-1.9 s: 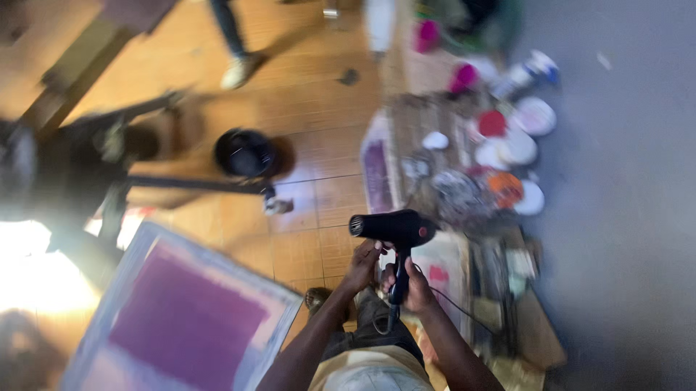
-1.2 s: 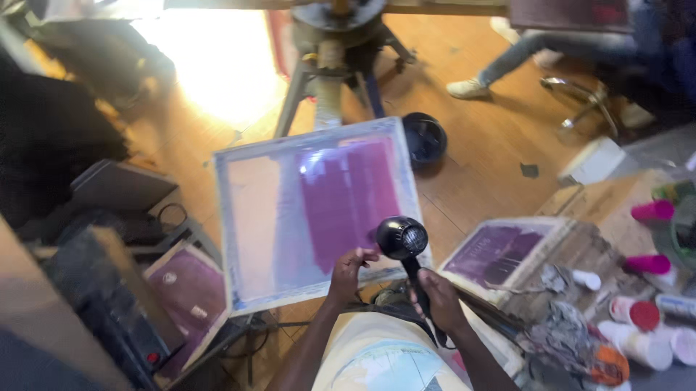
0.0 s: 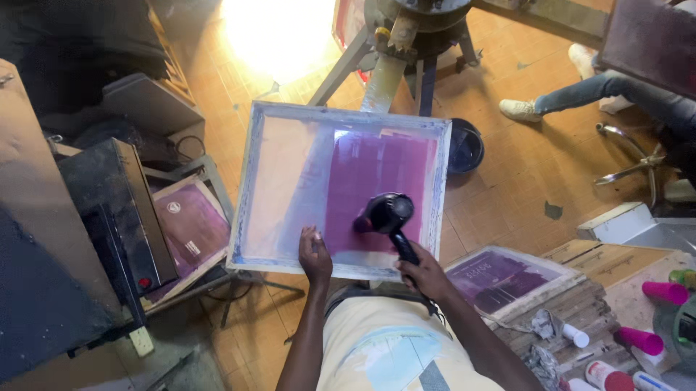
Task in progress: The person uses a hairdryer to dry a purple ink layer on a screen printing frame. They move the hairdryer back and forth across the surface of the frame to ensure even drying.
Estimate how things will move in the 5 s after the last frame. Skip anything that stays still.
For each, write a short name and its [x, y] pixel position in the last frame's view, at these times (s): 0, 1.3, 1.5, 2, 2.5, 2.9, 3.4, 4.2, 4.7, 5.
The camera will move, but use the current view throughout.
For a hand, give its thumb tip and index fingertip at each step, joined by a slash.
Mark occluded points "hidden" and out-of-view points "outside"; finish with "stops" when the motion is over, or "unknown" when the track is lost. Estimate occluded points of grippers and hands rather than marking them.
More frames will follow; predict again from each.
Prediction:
black hairdryer: [390, 217] [416, 147] [405, 139] [361, 122] [364, 166] [393, 194] [392, 213] [390, 221] [384, 218] [386, 215]
left hand: [316, 234]/[320, 232] [308, 203]/[312, 198] [312, 207]/[315, 203] [315, 206]/[317, 203] [319, 209]/[321, 205] [319, 210]/[322, 207] [331, 220]/[333, 216] stops
right hand: [396, 264]/[394, 250] [399, 185]/[408, 180] [389, 178]/[396, 176] [352, 163]/[358, 158] [350, 208]/[357, 206] [380, 236]/[384, 230] [383, 254]/[382, 246] [378, 267]/[388, 250] [374, 259]/[381, 244] [374, 261]/[375, 245]

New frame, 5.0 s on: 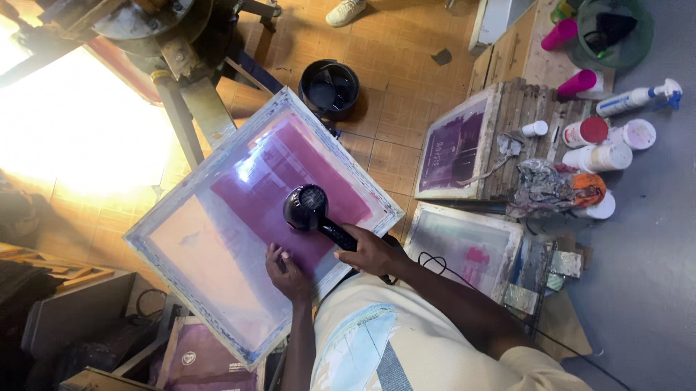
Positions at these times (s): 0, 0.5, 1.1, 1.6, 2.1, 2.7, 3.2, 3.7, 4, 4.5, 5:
black hairdryer: [310, 211] [329, 195] [308, 198] [306, 179] [230, 171] [260, 225] [259, 219] [247, 237] [242, 232] [253, 215] [285, 217]
left hand: [284, 254]/[284, 251] [277, 252]/[277, 249] [275, 256]/[281, 254] [274, 264]/[279, 262] [279, 271]/[284, 269] [277, 271]/[282, 269] [269, 288]/[274, 286] [259, 304]/[265, 297] [263, 299]/[269, 297] [266, 293]/[271, 293] [271, 276]/[275, 277]
right hand: [339, 252]/[328, 240] [350, 237]/[346, 221] [333, 239]/[326, 233] [323, 226]/[326, 217] [261, 212]/[266, 202] [296, 263]/[295, 250] [299, 256]/[298, 245] [292, 272]/[288, 259] [286, 264]/[286, 254] [295, 251]/[298, 242] [321, 259]/[326, 249]

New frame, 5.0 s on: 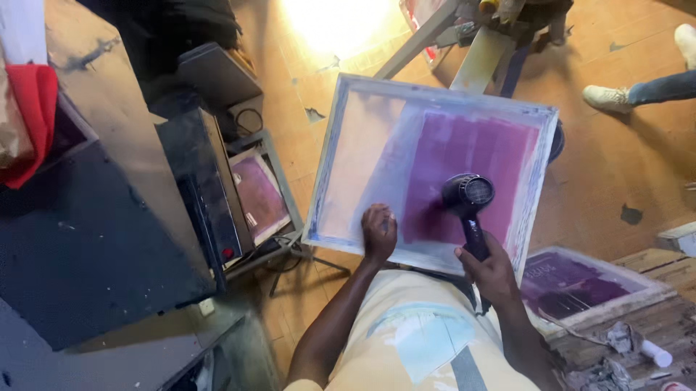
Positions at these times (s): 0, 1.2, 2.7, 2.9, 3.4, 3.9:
black hairdryer: [468, 199] [510, 228] [527, 200] [528, 209] [506, 193] [491, 196]
left hand: [390, 217]/[390, 220] [403, 213]/[384, 193] [414, 219]/[400, 199] [414, 219]/[402, 200] stops
right hand: [456, 253]/[464, 251] [488, 272]/[493, 269] [499, 239]/[500, 232] [510, 250]/[516, 231] [485, 237]/[500, 216] [478, 240]/[485, 216]

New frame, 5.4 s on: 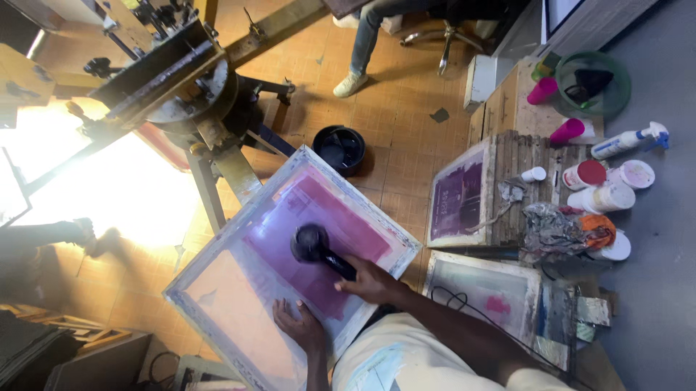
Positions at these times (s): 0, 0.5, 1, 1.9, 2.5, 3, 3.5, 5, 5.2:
black hairdryer: [313, 247] [346, 226] [313, 183] [252, 218] [295, 202] [315, 206] [298, 225] [297, 212] [295, 213]
left hand: [295, 303]/[275, 300] [295, 302]/[274, 301] [312, 304]/[285, 303] [311, 309]/[282, 305] [309, 311]/[283, 305] [309, 306]/[284, 300] [307, 308]/[287, 300] [304, 309]/[285, 302] [299, 308]/[278, 302]
right hand: [335, 283]/[333, 254] [364, 272]/[364, 250] [326, 224]/[333, 210] [276, 249]/[282, 241] [311, 242]/[311, 226] [330, 244]/[332, 209] [313, 263]/[312, 235] [316, 249]/[324, 241] [312, 253]/[311, 234]

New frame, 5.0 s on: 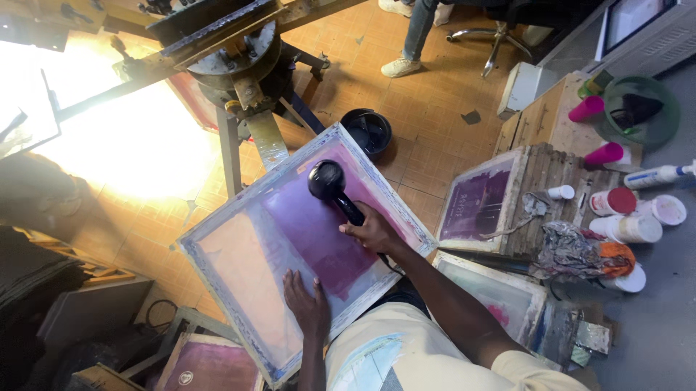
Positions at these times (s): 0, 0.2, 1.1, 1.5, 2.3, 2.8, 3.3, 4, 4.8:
black hairdryer: [328, 185] [326, 186] [310, 207] [344, 193] [299, 194] [343, 184] [400, 201] [412, 224] [371, 226]
right hand: [342, 225]/[350, 219] [337, 228]/[338, 209] [329, 250]/[326, 229] [352, 238]/[355, 224] [319, 236]/[321, 226] [350, 231]/[354, 213] [404, 249]/[407, 236] [416, 272]/[420, 261] [380, 276]/[385, 265]

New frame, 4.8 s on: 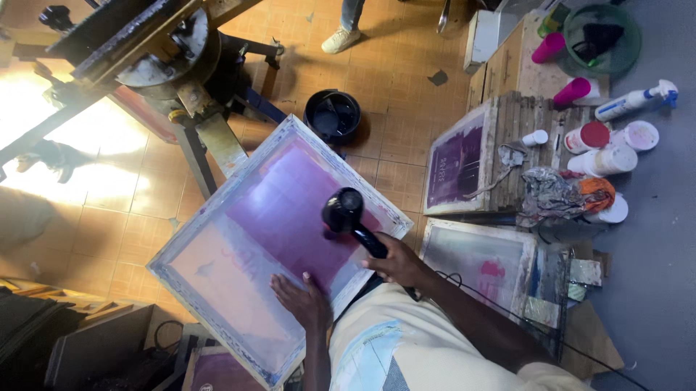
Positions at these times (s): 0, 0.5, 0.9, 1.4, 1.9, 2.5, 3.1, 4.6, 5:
black hairdryer: [345, 214] [319, 238] [354, 227] [362, 235] [371, 226] [360, 229] [354, 216] [347, 186] [350, 191]
left hand: [305, 275]/[278, 277] [306, 284]/[288, 273] [316, 279]/[296, 271] [329, 272]/[307, 260] [343, 270]/[321, 255] [333, 270]/[311, 257] [314, 268]/[292, 261] [310, 265]/[292, 260] [314, 260]/[296, 258]
right hand: [361, 263]/[366, 250] [341, 280]/[342, 266] [373, 276]/[372, 249] [381, 276]/[381, 247] [385, 267]/[389, 237] [378, 277]/[374, 254] [372, 260]/[372, 238] [374, 223]/[368, 202] [379, 230]/[373, 216]

